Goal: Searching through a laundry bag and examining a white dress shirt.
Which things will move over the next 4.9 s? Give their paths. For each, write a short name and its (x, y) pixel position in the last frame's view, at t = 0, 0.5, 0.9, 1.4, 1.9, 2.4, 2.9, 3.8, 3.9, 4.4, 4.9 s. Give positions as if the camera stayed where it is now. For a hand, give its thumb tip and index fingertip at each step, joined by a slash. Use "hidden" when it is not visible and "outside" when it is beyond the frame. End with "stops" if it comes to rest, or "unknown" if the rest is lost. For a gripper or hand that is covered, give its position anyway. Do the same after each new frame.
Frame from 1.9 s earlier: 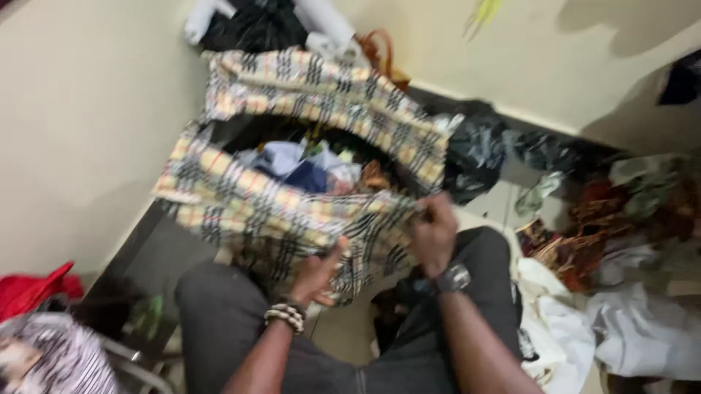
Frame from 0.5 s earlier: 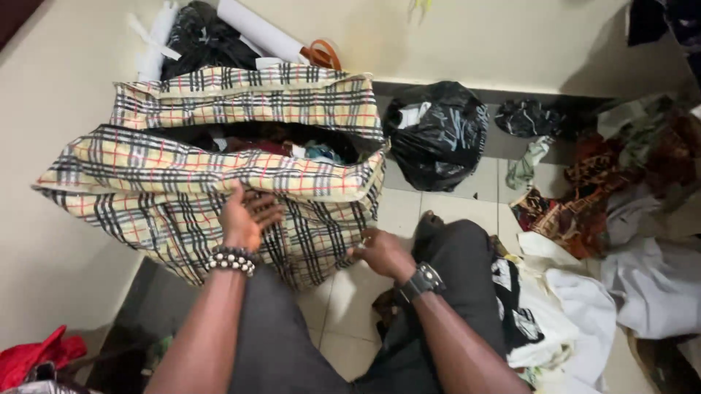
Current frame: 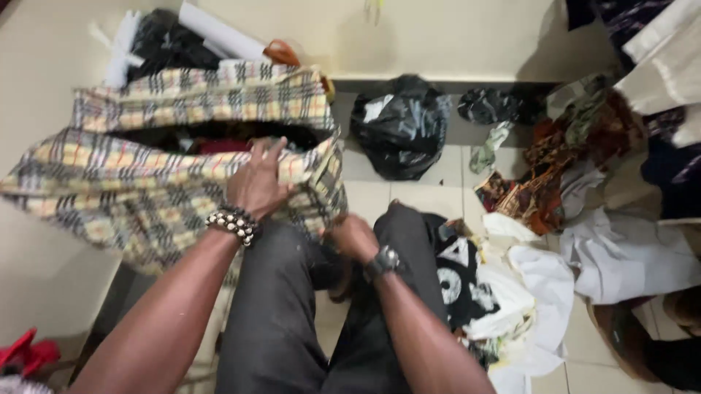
large plaid laundry bag: (192, 164) (176, 193) (133, 242) (175, 236) stops
black plastic bag with white print: (401, 127) (401, 127) (401, 127) (401, 127) (401, 127) (401, 127) (401, 127) (388, 154) (382, 166) (382, 214) (380, 213)
white dress shirt: (376, 108) (376, 108) (376, 108) (376, 108) (376, 108) (376, 108) (376, 108) (381, 157) (378, 167) (369, 227) (368, 231)
left hand: (291, 188)/(277, 150) (229, 200)/(222, 185) (151, 242)/(132, 245) (322, 186)/(325, 180) (351, 168)/(355, 173) (371, 189)/(373, 187) (322, 147)/(328, 147) (320, 152)/(321, 151) (332, 166)/(332, 163) (356, 264)/(356, 265) (353, 268)/(345, 268)
right hand: (322, 230)/(335, 231) (318, 234)/(329, 225) (334, 237)/(345, 230) (329, 222)/(338, 215) (418, 227)/(417, 231) (449, 220)/(442, 229) (378, 227)/(385, 227) (403, 234)/(405, 226) (396, 244)/(399, 240) (396, 255)/(400, 249) (382, 246)/(386, 244)

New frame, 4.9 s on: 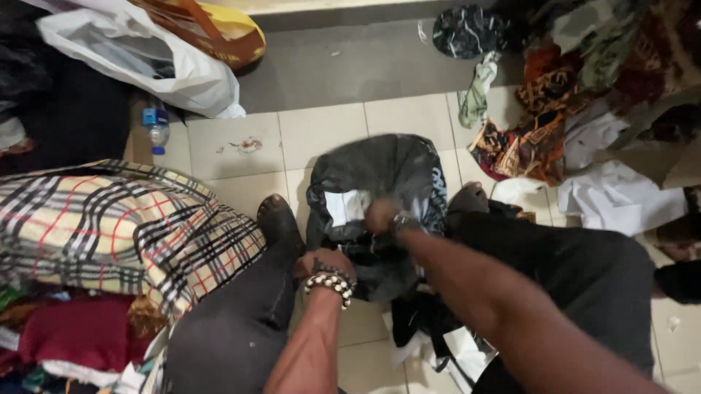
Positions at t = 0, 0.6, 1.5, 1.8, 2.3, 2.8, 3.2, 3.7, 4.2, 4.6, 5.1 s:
black plastic bag with white print: (376, 210) (367, 197) outside stops
white dress shirt: (346, 207) (346, 205) (398, 237) (377, 233) (416, 270) (410, 244) (407, 240) (409, 233) (455, 224) (450, 225) (465, 232)
thin white thread: hidden hidden hidden hidden hidden hidden hidden (366, 230) (228, 201) (159, 148) hidden
left hand: (343, 274)/(332, 271) (353, 261)/(343, 260) (380, 263)/(365, 204) (394, 290)/(373, 240) (400, 295)/(410, 281) (413, 274)/(391, 269) (401, 260)/(387, 263) (332, 233)/(337, 229) (189, 218)/(203, 217) (162, 173)/(151, 176) (2, 325)/outside
right hand: (367, 224)/(370, 219) (356, 207)/(360, 200) (438, 253)/(413, 242) (513, 222)/(511, 207) (455, 253)/(431, 213) (456, 238)/(421, 213) (456, 236)/(415, 218) (478, 225)/(441, 205) (523, 228)/(523, 188) (527, 223)/(501, 193) (541, 234)/(514, 191)

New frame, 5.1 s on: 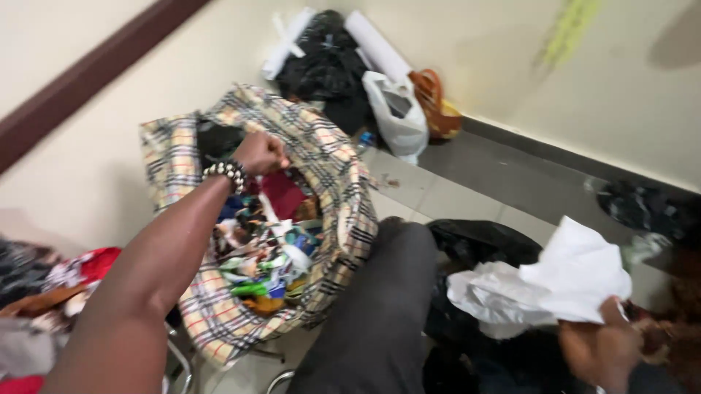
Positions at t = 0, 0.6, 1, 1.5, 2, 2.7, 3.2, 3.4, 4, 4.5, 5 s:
white dress shirt: (545, 279) (539, 268) (526, 263) (491, 260) (504, 252) (500, 272) (494, 257) (530, 255) (576, 211) outside (636, 238)
left hand: (284, 163)/(281, 164) (253, 166)/(254, 155) (419, 156)/(421, 136) (480, 236)/(494, 211) (493, 263)/(509, 230) (482, 247)/(490, 230) (485, 219)/(485, 208) (514, 214)/(515, 178) (527, 143)/(518, 121) outside/(687, 6) (568, 102)/(560, 93)
right hand: (610, 293)/(600, 263) (605, 277)/(593, 256) (569, 279)/(565, 257) (492, 283)/(490, 281) (529, 255)/(509, 251) (543, 272)/(528, 250) (535, 271)/(533, 276) (619, 254)/(608, 253) outside outside outside

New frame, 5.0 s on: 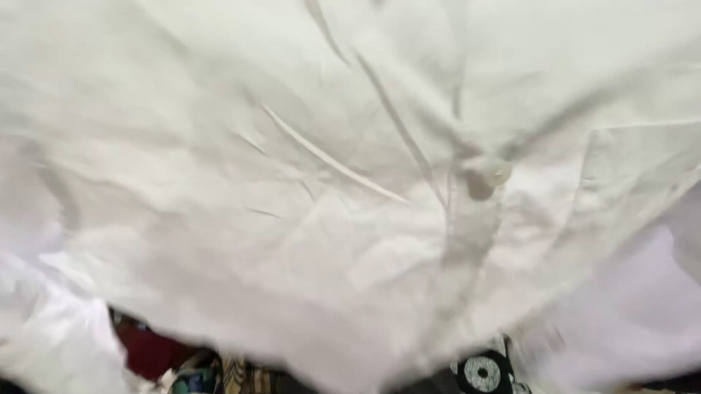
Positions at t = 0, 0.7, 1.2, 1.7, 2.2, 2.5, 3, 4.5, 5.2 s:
white dress shirt: (361, 186) (352, 330) (333, 334) (335, 328) (333, 329) (331, 331) (330, 338) (338, 333) (339, 335)
left hand: (270, 126)/(271, 120) (277, 254)/(277, 252) (324, 254)/(328, 240) (335, 246)/(339, 240) (342, 252)/(343, 248) (340, 254)/(337, 248) (342, 255)/(339, 249) (346, 251)/(345, 250) (353, 268)/(344, 250)
right hand: (599, 118)/(592, 122) (408, 235)/(408, 234) (352, 256)/(353, 255) (345, 253)/(348, 249) (336, 256)/(349, 252) (337, 252)/(344, 254) (342, 253)/(346, 251) (349, 251)/(349, 248) (356, 255)/(355, 259)

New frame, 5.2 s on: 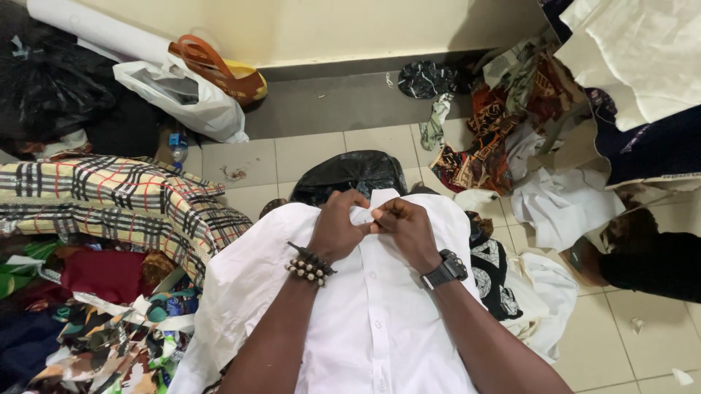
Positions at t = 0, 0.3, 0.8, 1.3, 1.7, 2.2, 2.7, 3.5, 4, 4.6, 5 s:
white dress shirt: (359, 302) (361, 303) (360, 301) (361, 296) (362, 302) (358, 300) (357, 277) (356, 300) (352, 297) (353, 300) (352, 304)
left hand: (375, 229)/(364, 208) (370, 226)/(362, 212) (365, 224)/(357, 213) (362, 211)/(357, 193) (363, 231)/(363, 230) (357, 233)/(356, 221) (344, 231)/(346, 218) (348, 228)/(348, 213) (355, 225)/(352, 218) (361, 229)/(357, 218) (358, 231)/(357, 218)
right hand: (377, 212)/(375, 216) (374, 215)/(372, 219) (371, 215)/(370, 221) (399, 194)/(392, 200) (390, 205)/(385, 207) (381, 228)/(382, 226) (504, 321)/(507, 330) (365, 228)/(365, 224) (357, 232)/(363, 232) (361, 230)/(361, 229) (372, 221)/(370, 232)

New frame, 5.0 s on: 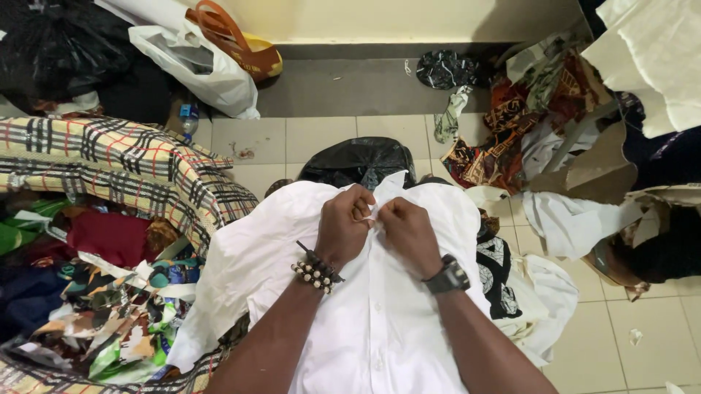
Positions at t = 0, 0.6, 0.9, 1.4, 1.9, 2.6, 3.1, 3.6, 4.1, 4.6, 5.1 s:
white dress shirt: (359, 291) (361, 290) (359, 294) (360, 289) (356, 295) (361, 291) (360, 295) (359, 301) (374, 293) (373, 243) (372, 269)
left hand: (370, 218)/(370, 204) (368, 228)/(373, 206) (366, 226)/(368, 204) (370, 220)/(366, 201) (365, 217)/(366, 204) (383, 261)/(382, 240) (378, 260)/(378, 242) (362, 251)/(357, 236) (300, 205)/(286, 180) (260, 144)/(248, 140) (313, 207)/(303, 182)
right hand: (384, 209)/(382, 221) (382, 219)/(378, 222) (380, 223)/(377, 222) (386, 211)/(384, 211) (371, 244)/(384, 245) (391, 251)/(389, 256) (387, 253)/(385, 260) (394, 244)/(392, 251) (473, 206)/(470, 202) (495, 148)/(493, 146) (457, 180)/(457, 177)

